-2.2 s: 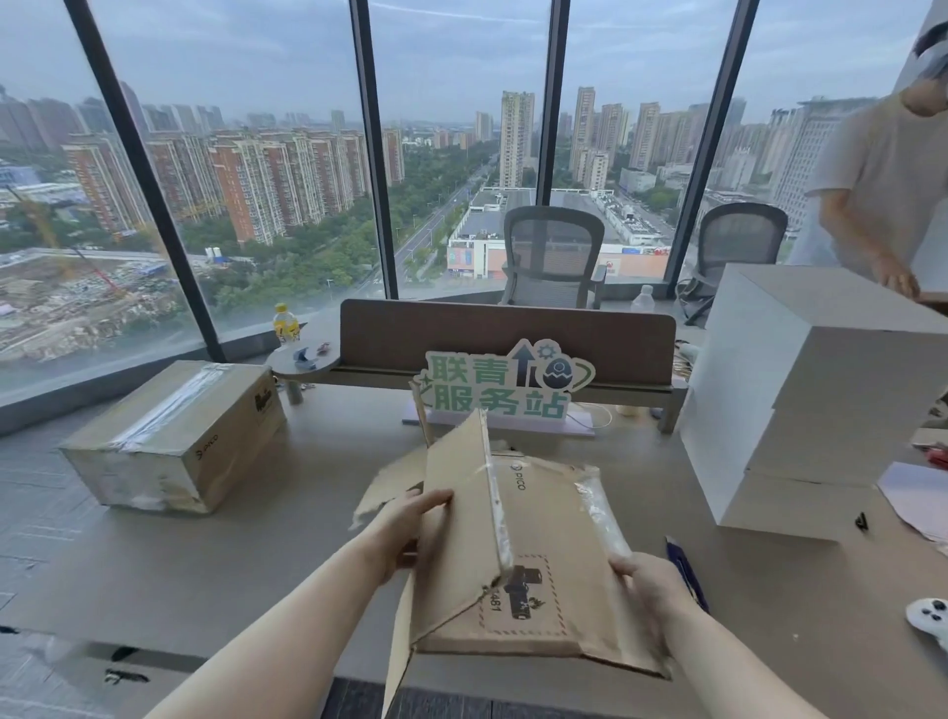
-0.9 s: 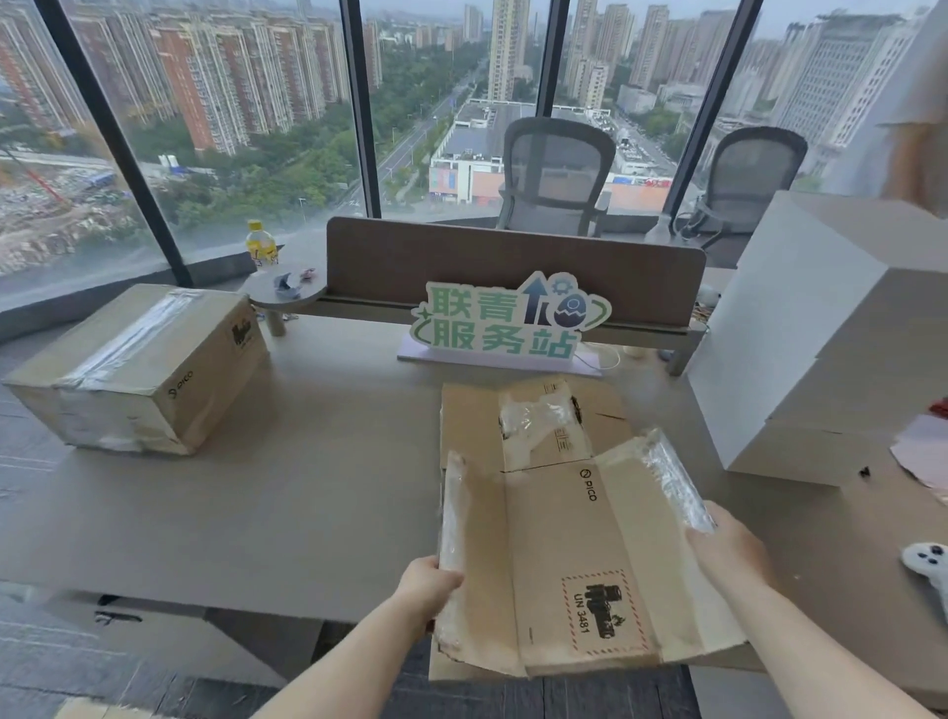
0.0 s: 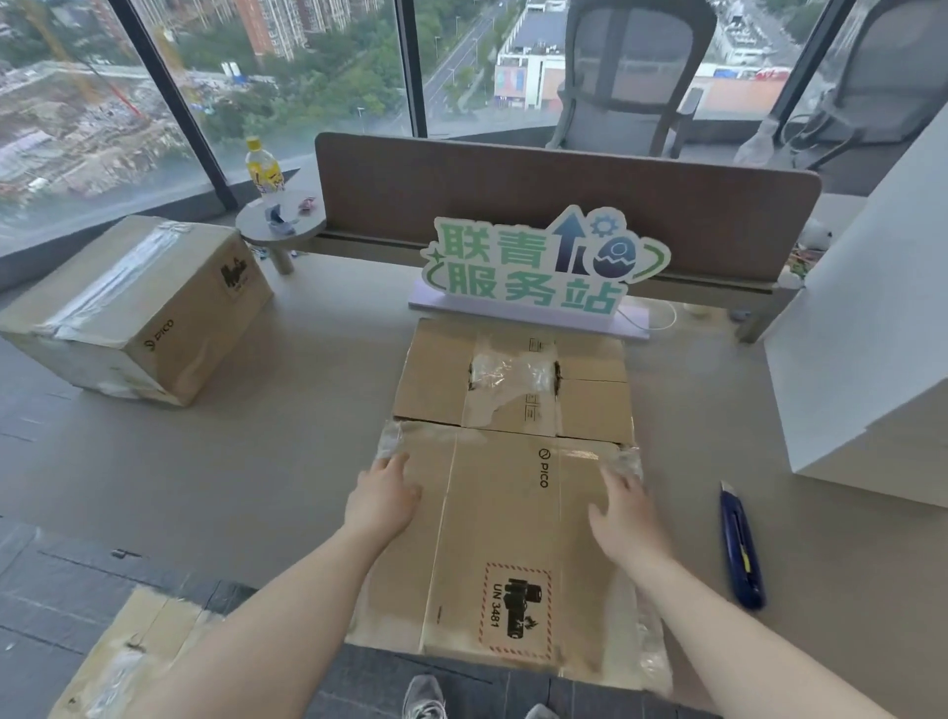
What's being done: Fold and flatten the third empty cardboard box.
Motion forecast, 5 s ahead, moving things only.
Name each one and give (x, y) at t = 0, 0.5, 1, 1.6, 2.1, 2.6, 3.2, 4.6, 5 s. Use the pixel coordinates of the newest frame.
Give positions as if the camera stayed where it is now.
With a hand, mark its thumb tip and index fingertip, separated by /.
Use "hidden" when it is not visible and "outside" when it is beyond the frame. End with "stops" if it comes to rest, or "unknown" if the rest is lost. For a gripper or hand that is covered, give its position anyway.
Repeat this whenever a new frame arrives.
flattened brown cardboard box: (507, 497) (505, 487) (497, 475) (500, 479) (498, 484) (496, 490) stops
left hand: (412, 484)/(403, 452) (486, 436)/(483, 403) (484, 387)/(478, 358) (497, 380)/(489, 350) (490, 438)/(481, 398) (477, 496)/(467, 449) (471, 553)/(460, 498) (452, 463)/(440, 422) (399, 436)/(378, 410)
right hand: (595, 503)/(603, 464) (530, 442)/(547, 412) (541, 399)/(558, 380) (533, 392)/(558, 365) (525, 454)/(552, 423) (515, 512)/(543, 471) (502, 573)/(532, 525) (537, 479)/(565, 445) (601, 467)/(639, 443)

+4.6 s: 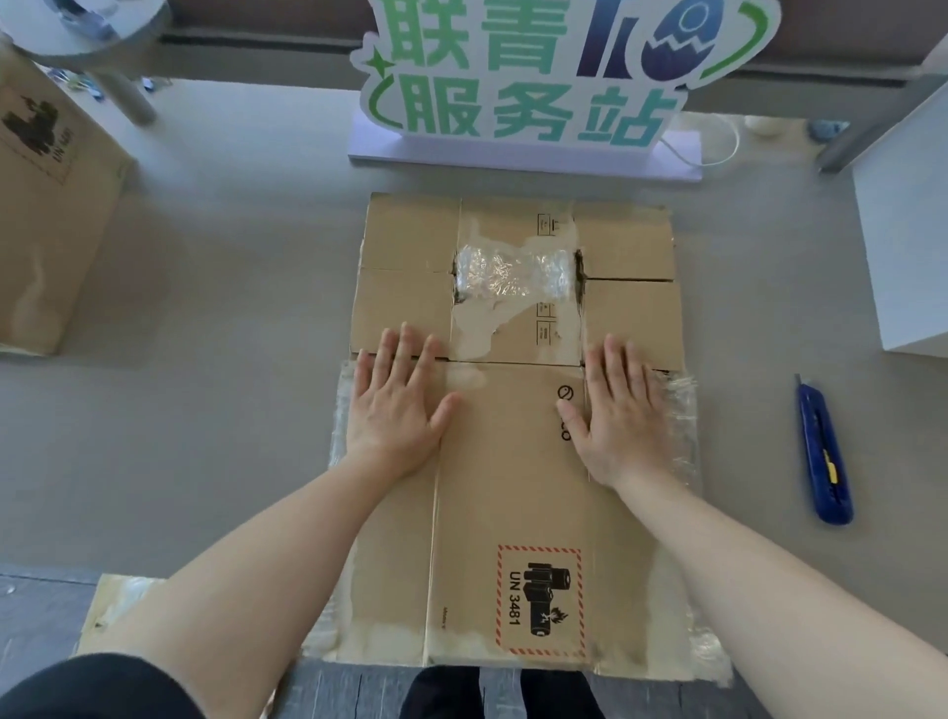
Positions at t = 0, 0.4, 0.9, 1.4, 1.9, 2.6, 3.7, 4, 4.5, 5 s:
flattened brown cardboard box: (514, 430) (516, 429) (499, 456) (391, 457) outside outside (199, 628) (212, 611) (222, 604) (224, 604)
left hand: (452, 392)/(426, 336) (373, 366)/(336, 331) (336, 373)/(336, 397) (91, 499)/(104, 538) outside outside outside (118, 713)/(136, 715) (133, 702)/(147, 705) (155, 689)/(132, 716)
right hand: (567, 399)/(599, 347) (655, 378)/(706, 339) (658, 375)/(662, 415) (541, 321)/(573, 366) outside/(38, 582) outside (148, 567)/(163, 571) (161, 556)/(180, 557) (173, 547)/(193, 545) (183, 570)/(182, 540)

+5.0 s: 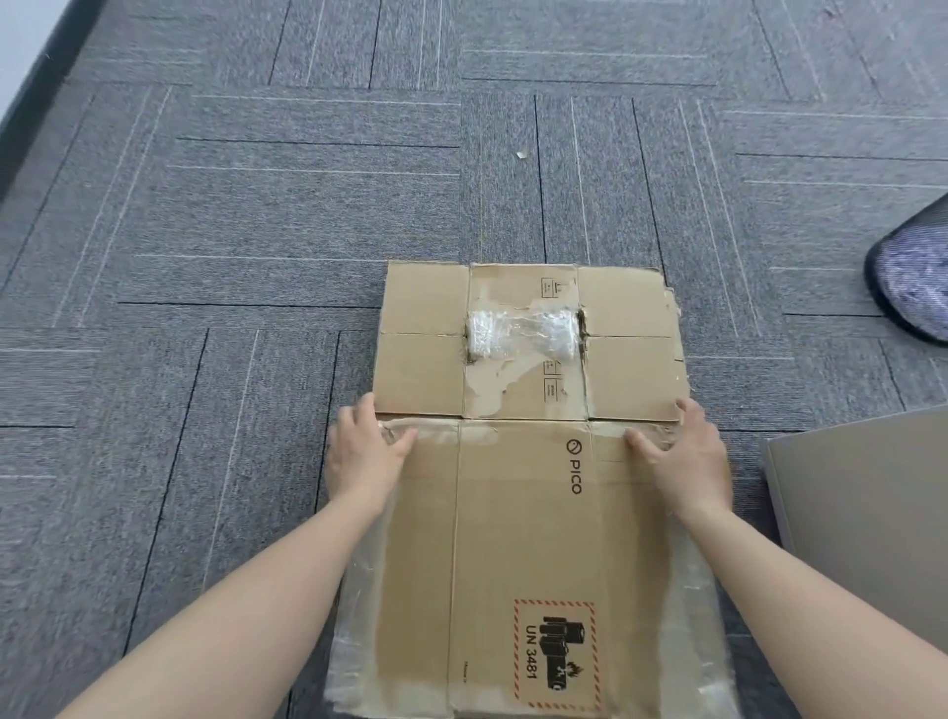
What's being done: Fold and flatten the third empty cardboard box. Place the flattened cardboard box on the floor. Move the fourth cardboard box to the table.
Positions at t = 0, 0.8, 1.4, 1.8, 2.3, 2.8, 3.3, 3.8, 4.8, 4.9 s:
flattened brown cardboard box: (526, 482) (565, 464) (565, 464) (565, 464) (565, 464) (565, 464) hidden hidden hidden hidden

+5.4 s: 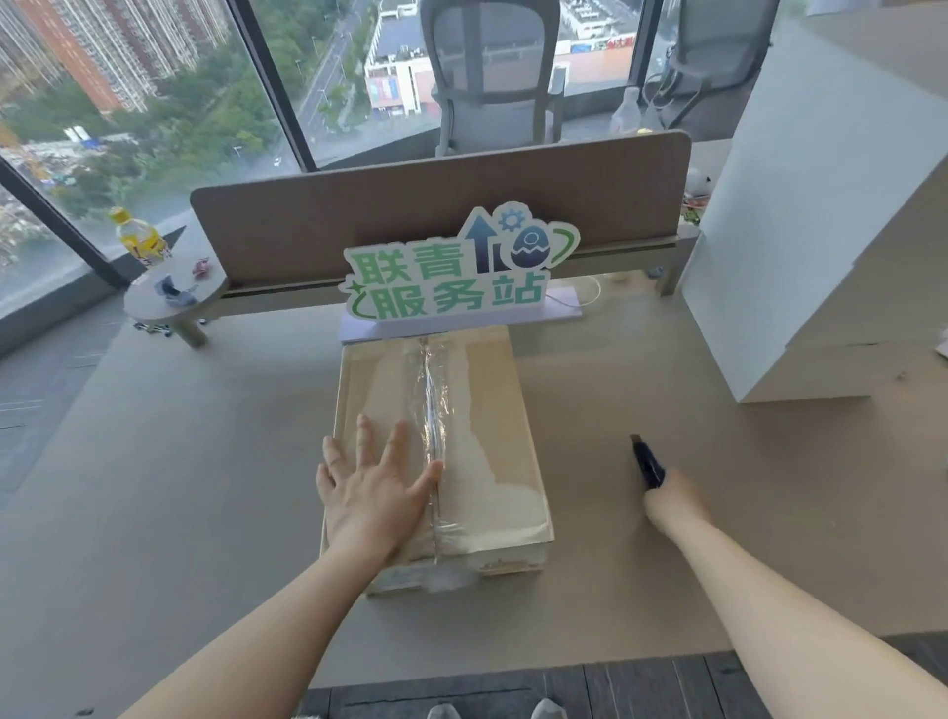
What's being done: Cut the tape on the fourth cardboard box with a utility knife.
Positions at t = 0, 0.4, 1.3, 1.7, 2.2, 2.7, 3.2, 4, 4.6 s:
taped brown cardboard box: (441, 457) (446, 459) (450, 459) (441, 459) (439, 464) (449, 456) (444, 468) (447, 463) (431, 473)
blue utility knife: (650, 467) (491, 342) (403, 291) (428, 288) (449, 261) (427, 346) (366, 416) (356, 575) outside
left hand: (436, 459)/(399, 417) (409, 423)/(383, 390) (386, 348)/(389, 344) (385, 347)/(388, 349) (383, 345)/(386, 342) (381, 388)/(382, 355) (383, 401)/(378, 360) (385, 402)/(378, 364) (391, 500)/(420, 450)
right hand: (655, 497)/(653, 474) (505, 353)/(494, 346) (444, 308)/(424, 323) (458, 306)/(441, 323) (475, 289)/(471, 297) (451, 356)/(439, 350) (422, 409)/(407, 411) (441, 590)/(423, 590) (458, 648)/(443, 636)

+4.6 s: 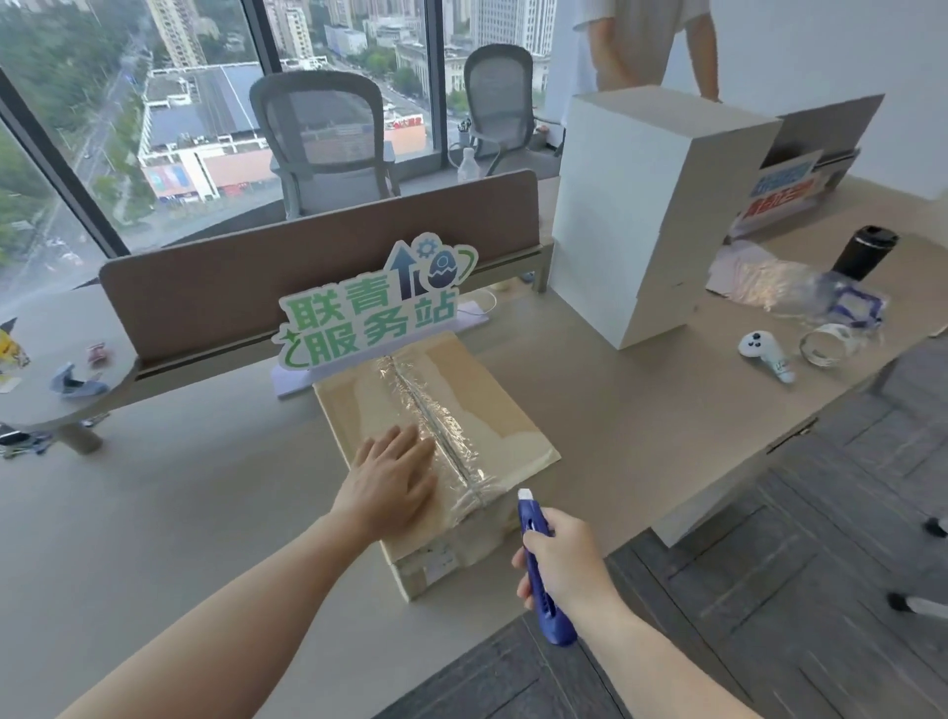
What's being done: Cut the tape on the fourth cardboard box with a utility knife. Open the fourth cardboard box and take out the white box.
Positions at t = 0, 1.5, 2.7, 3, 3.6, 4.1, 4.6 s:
taped brown cardboard box: (437, 460) (434, 463) (441, 449) (442, 453) (439, 431) (446, 451) (446, 457)
blue utility knife: (544, 571) (625, 502) hidden hidden (583, 431) stops
left hand: (435, 467)/(432, 433) (399, 399)/(402, 390) (371, 360)/(372, 362) (367, 364)/(371, 360) (294, 315)/(321, 346) (362, 420)/(311, 402) (375, 429)/(311, 409)
right hand: (537, 545)/(521, 544) (610, 469)/(608, 469) (436, 344)/(426, 328) (400, 347)/(399, 356) (425, 289)/(426, 296) (475, 362)/(487, 351) (460, 391)/(470, 372)

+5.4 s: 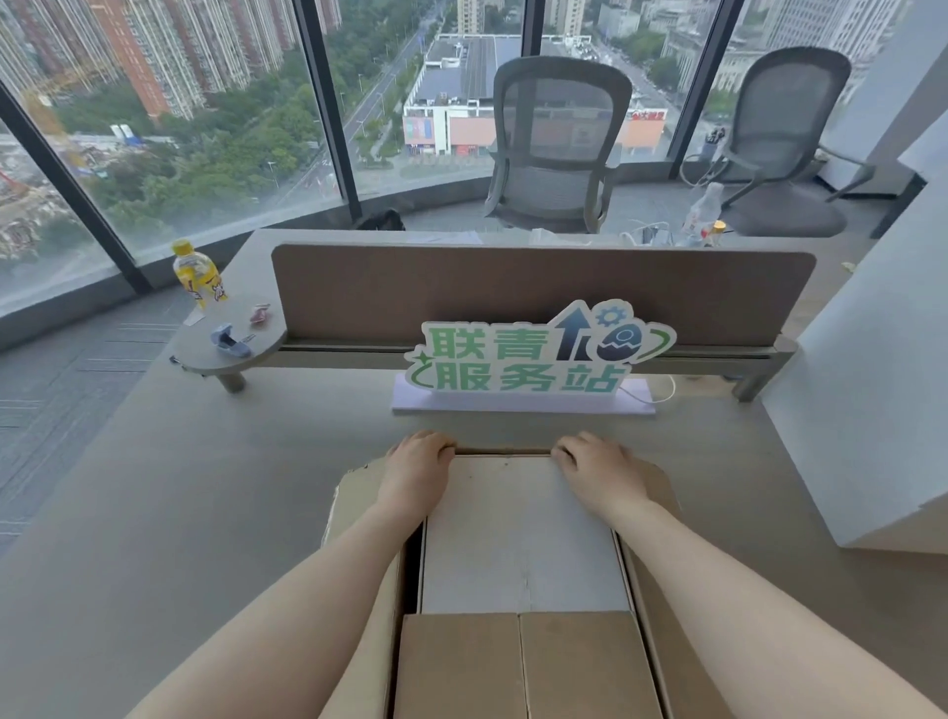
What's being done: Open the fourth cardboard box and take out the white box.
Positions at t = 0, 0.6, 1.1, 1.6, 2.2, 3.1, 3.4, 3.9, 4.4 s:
taped brown cardboard box: (521, 615) (506, 641) outside outside outside stops
white box: (521, 549) (521, 549) (521, 549) (521, 549) (521, 549) (519, 587) (521, 589) (509, 578) (523, 549)
left hand: (442, 448)/(452, 444) (469, 529)/(457, 534) (474, 619)/(449, 661) outside/(421, 679) (477, 697)/(438, 612) (465, 599)/(412, 589) (463, 602)/(415, 582) (440, 591)/(416, 617) (417, 550)/(392, 568)
right hand: (559, 448)/(557, 454) (571, 565)/(574, 566) (617, 622)/(631, 664) outside/(594, 686) (577, 694)/(598, 611) (602, 647)/(592, 638) (600, 631)/(606, 643) (603, 610)/(609, 625) (644, 602)/(628, 571)

